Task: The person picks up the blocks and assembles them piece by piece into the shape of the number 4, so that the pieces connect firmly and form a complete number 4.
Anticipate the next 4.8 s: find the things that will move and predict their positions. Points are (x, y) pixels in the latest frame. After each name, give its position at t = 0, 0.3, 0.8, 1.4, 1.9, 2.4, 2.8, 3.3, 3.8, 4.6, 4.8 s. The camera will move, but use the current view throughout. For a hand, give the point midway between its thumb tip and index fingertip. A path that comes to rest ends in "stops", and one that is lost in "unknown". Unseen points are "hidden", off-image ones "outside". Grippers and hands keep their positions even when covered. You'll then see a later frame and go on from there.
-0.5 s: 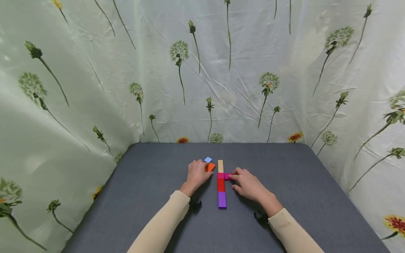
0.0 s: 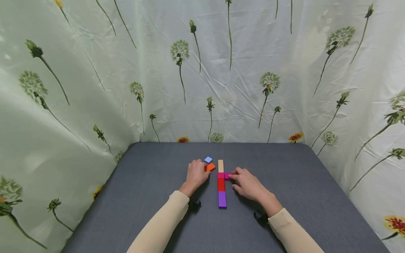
orange rectangular block: (209, 168) (209, 168) (209, 170) (212, 174) stops
left hand: (207, 171) (206, 170) (205, 172) (208, 176) (209, 178) (209, 178) (210, 178) (210, 178) (210, 178) (206, 178) (204, 179)

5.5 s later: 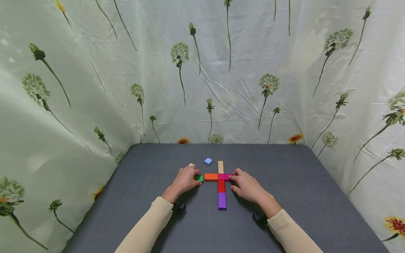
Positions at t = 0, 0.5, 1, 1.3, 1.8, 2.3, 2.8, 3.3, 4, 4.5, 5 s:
left hand: (200, 182) (200, 179) (201, 180) (201, 179) (201, 179) (201, 179) (201, 180) (203, 178) (198, 168) (190, 170) (188, 169)

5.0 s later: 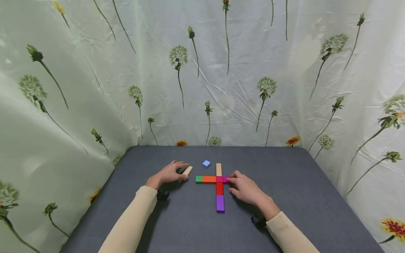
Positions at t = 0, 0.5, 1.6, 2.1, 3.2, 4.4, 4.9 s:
plain wooden rectangular block: (187, 172) (187, 172) (188, 172) (188, 172) (198, 169) stops
left hand: (186, 172) (186, 172) (187, 173) (187, 172) (196, 167) (198, 169) (198, 170)

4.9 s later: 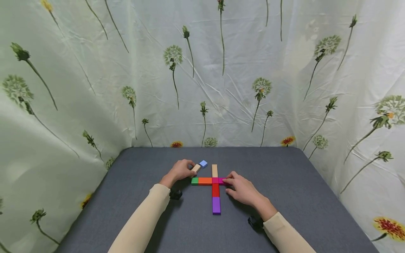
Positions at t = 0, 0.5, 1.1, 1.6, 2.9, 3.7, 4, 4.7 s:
left hand: (194, 172) (194, 172) (194, 168) (197, 163) (204, 166) (202, 164) (202, 165) (199, 163)

